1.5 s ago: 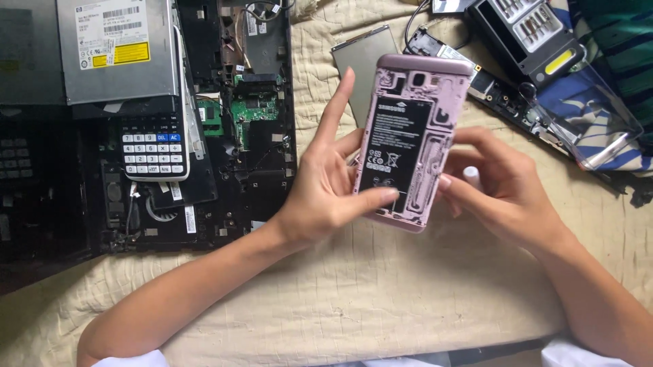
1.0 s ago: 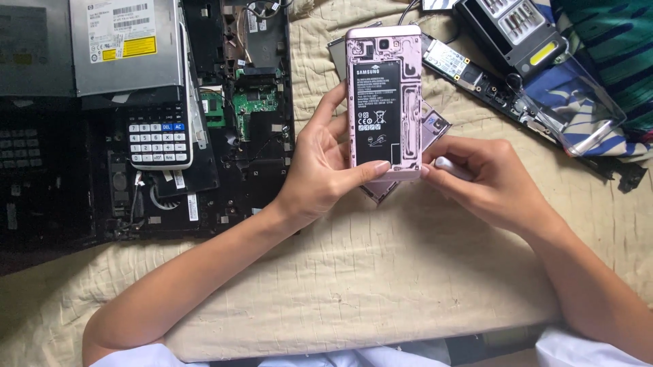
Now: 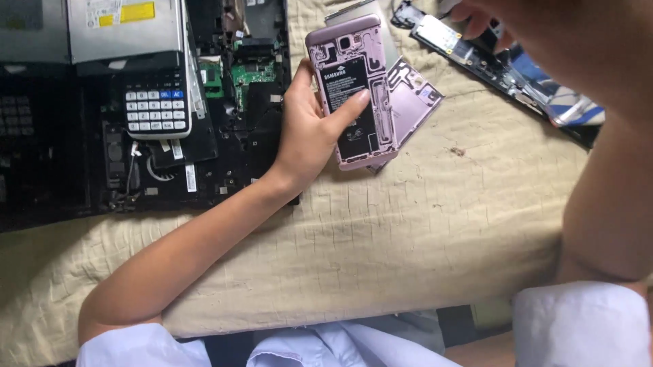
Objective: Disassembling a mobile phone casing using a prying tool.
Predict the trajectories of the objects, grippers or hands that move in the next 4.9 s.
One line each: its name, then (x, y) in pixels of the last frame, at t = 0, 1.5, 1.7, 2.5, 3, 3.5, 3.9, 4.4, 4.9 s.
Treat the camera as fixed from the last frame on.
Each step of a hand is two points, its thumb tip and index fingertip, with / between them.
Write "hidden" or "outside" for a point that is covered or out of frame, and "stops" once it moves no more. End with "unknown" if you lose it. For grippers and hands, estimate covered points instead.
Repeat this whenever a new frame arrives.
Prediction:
pink Samsung phone body: (353, 94) (370, 88) (368, 90) (379, 114) (376, 106) (368, 88) (379, 83) stops
slim silver precision screwdriver: hidden hidden hidden (561, 61) (530, 16) (507, 24) (471, 45) (469, 34) (468, 31)
left hand: (367, 93)/(347, 62) (376, 107)/(372, 77) (376, 109)/(372, 79) (386, 121)/(407, 118) (371, 117)/(387, 109) (324, 132)/(370, 79) (378, 159)/(392, 97) (384, 154)/(384, 82) (379, 155)/(382, 80)
right hand: outside/(524, 31) (572, 251)/(608, 227) (547, 281)/(629, 244) (591, 30)/(605, 58) outside/(549, 40) (451, 34)/(457, 26) (435, 68)/(409, 30) (437, 55)/(411, 17) (436, 52)/(411, 18)

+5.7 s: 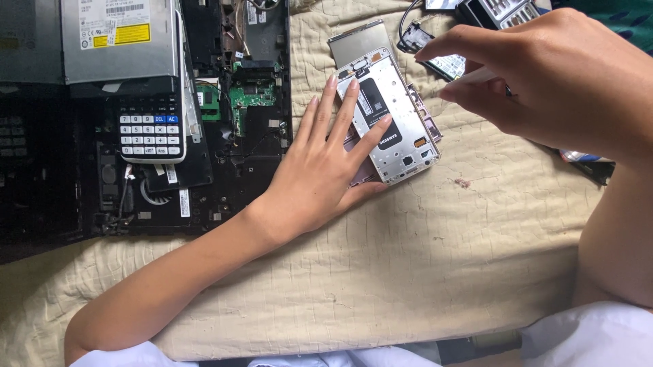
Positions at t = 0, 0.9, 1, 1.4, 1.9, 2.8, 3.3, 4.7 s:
slim silver precision screwdriver: (480, 76) (420, 79) (420, 78) (419, 79) (417, 81) (413, 85) stops
right hand: (447, 95)/(424, 57) (405, 68)/(393, 62) (404, 71)/(390, 65) (394, 72)/(391, 70) (396, 74)/(368, 55) (400, 93)/(382, 67) (400, 92)/(384, 71) (395, 84)/(383, 75)

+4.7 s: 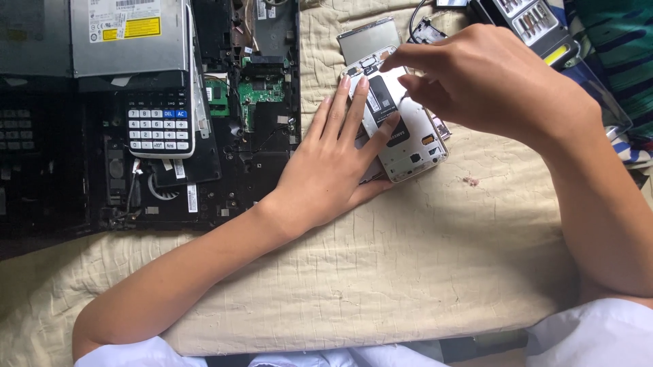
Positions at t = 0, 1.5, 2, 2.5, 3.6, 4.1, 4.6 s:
slim silver precision screwdriver: (420, 84) (461, 63) (473, 68) (427, 65) hidden hidden (505, 93)
right hand: (406, 80)/(393, 71) (429, 78)/(417, 59) (477, 83)/(443, 78) (407, 96)/(415, 95) unknown

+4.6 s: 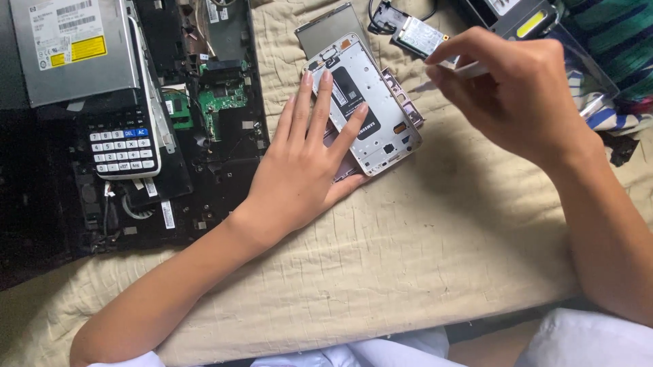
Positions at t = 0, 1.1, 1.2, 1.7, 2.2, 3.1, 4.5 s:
slim silver precision screwdriver: (464, 72) (426, 125) (426, 124) (421, 116) (422, 120) stops
left hand: (368, 181)/(367, 104) (368, 182)/(387, 118) stops
right hand: (431, 75)/(438, 66) (431, 111)/(417, 112) (426, 118)/(414, 115) (399, 110)/(397, 91) (414, 120)/(389, 102) (413, 116)/(404, 109) (413, 126)/(408, 113)

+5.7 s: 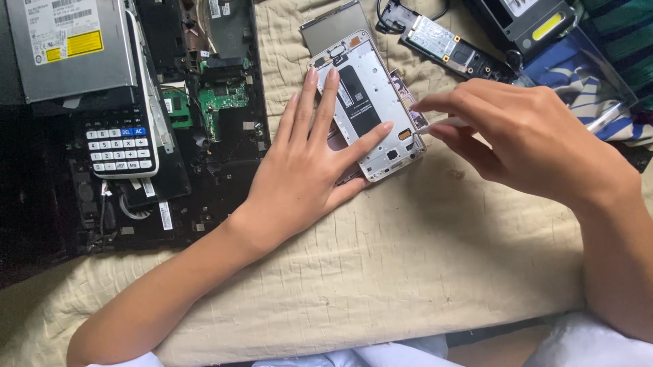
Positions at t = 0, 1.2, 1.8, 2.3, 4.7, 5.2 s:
pink Samsung phone body: (367, 106) (369, 107) (370, 107) (357, 107) (333, 88) (332, 87)
slim silver precision screwdriver: (451, 123) (456, 125) (437, 130) (425, 124) hidden hidden
left hand: (370, 185)/(392, 122) (370, 185)/(393, 122) (372, 186)/(394, 121) (370, 182)/(376, 118) (366, 165)/(355, 90) (366, 163)/(355, 89)
right hand: (438, 130)/(418, 106) (428, 119)/(436, 110) (432, 131)/(414, 114) (422, 134)/(397, 100) unknown

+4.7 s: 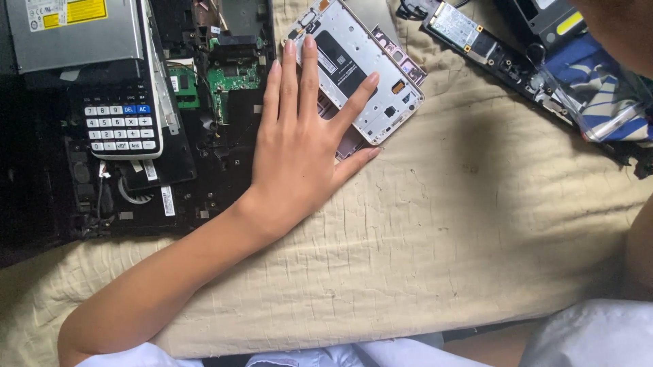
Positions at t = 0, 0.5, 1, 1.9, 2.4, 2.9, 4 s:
slim silver precision screwdriver: hidden hidden hidden (415, 63) (399, 75) (396, 81) hidden
left hand: (382, 151)/(378, 70) (382, 149)/(378, 68) (382, 149)/(379, 69) (344, 117)/(374, 86) (370, 132)/(374, 100) (374, 134)/(371, 112) (367, 135)/(373, 104)

